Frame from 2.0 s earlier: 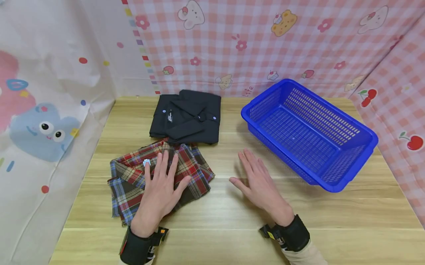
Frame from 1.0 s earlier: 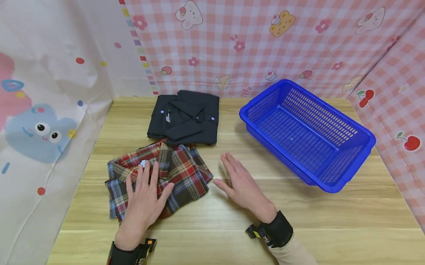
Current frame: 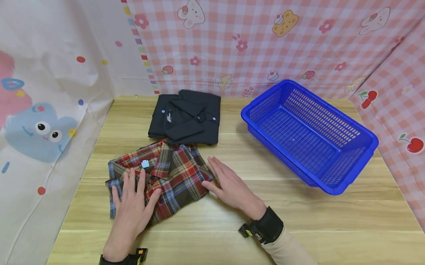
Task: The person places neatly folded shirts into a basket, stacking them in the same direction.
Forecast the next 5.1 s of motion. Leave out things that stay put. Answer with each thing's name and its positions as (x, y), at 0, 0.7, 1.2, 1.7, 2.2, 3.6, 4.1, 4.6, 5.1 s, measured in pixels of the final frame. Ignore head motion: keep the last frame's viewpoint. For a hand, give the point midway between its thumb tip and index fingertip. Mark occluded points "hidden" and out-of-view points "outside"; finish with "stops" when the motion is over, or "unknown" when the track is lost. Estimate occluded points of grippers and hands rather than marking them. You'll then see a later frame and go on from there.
folded red plaid shirt: (160, 184) (160, 184) (160, 185) (159, 184) (159, 187) (171, 196) (178, 194) (184, 187) (189, 180)
left hand: (153, 176) (135, 177) (124, 180) (120, 180) (116, 183) (133, 186) (139, 184) (146, 178) (149, 172)

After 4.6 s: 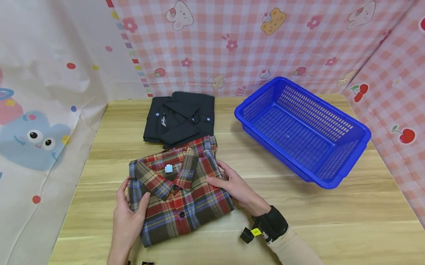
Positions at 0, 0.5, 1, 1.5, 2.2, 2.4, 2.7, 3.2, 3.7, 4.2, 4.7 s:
folded red plaid shirt: (180, 189) (185, 181) (193, 171) (204, 162) (219, 152) (225, 149) (233, 145) (244, 142) (257, 136) (270, 131) (286, 124)
left hand: (141, 181) (144, 175) (153, 167) (165, 161) (181, 151) (186, 147) (192, 141) (201, 135) (211, 125) (225, 114) (241, 104)
right hand: (208, 166) (216, 159) (227, 153) (239, 149) (256, 142) (262, 141) (269, 139) (279, 137) (291, 134) (303, 132) (318, 128)

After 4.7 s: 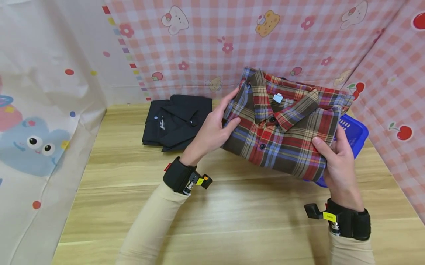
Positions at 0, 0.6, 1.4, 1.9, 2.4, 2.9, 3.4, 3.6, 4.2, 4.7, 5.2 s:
folded red plaid shirt: (282, 124) (295, 119) (309, 118) (315, 116) (317, 114) (314, 116) (313, 117) (312, 118) (312, 121) (311, 122) (310, 125)
left hand: (237, 105) (252, 96) (267, 89) (272, 88) (275, 87) (274, 90) (274, 93) (273, 93) (272, 96) (272, 99) (273, 101)
right hand: (314, 127) (326, 125) (336, 125) (340, 125) (338, 124) (335, 126) (333, 126) (332, 127) (331, 129) (330, 129) (326, 131)

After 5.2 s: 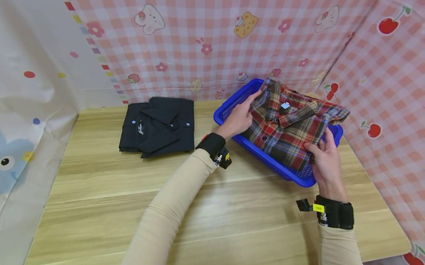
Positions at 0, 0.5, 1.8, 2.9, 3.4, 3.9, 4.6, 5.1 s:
folded red plaid shirt: (290, 126) (288, 128) (283, 133) (281, 135) (281, 135) (281, 136) (281, 137) (277, 137)
left hand: (253, 103) (254, 105) (252, 110) (250, 115) (249, 115) (248, 117) (252, 116) (250, 119)
right hand: (305, 131) (303, 132) (296, 131) (301, 129) (304, 131) (305, 131) stops

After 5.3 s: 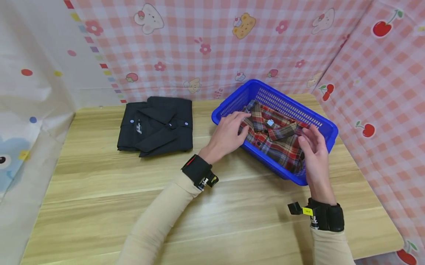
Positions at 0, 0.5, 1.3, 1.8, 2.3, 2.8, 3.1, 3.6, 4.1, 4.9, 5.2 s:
left hand: (247, 121) (246, 127) (227, 142) (213, 148) (205, 152) (195, 150) (188, 149) (176, 149) (166, 147) (153, 148) (148, 148)
right hand: (301, 131) (295, 133) (290, 141) (280, 146) (273, 148) (265, 147) (259, 145) (247, 142) (235, 143) (220, 143) (216, 143)

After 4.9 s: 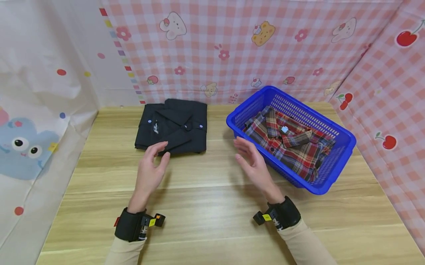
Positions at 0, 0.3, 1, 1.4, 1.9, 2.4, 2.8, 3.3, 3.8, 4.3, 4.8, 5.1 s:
left hand: (169, 148) (165, 147) (154, 148) (150, 148) (144, 145) (141, 145) (138, 146) (141, 144) (145, 145) (145, 144) (147, 147) (148, 151)
right hand: (234, 146) (230, 146) (219, 147) (216, 146) (215, 146) (211, 147) (209, 147) (207, 145) (203, 149) (204, 149) (205, 150) (206, 152)

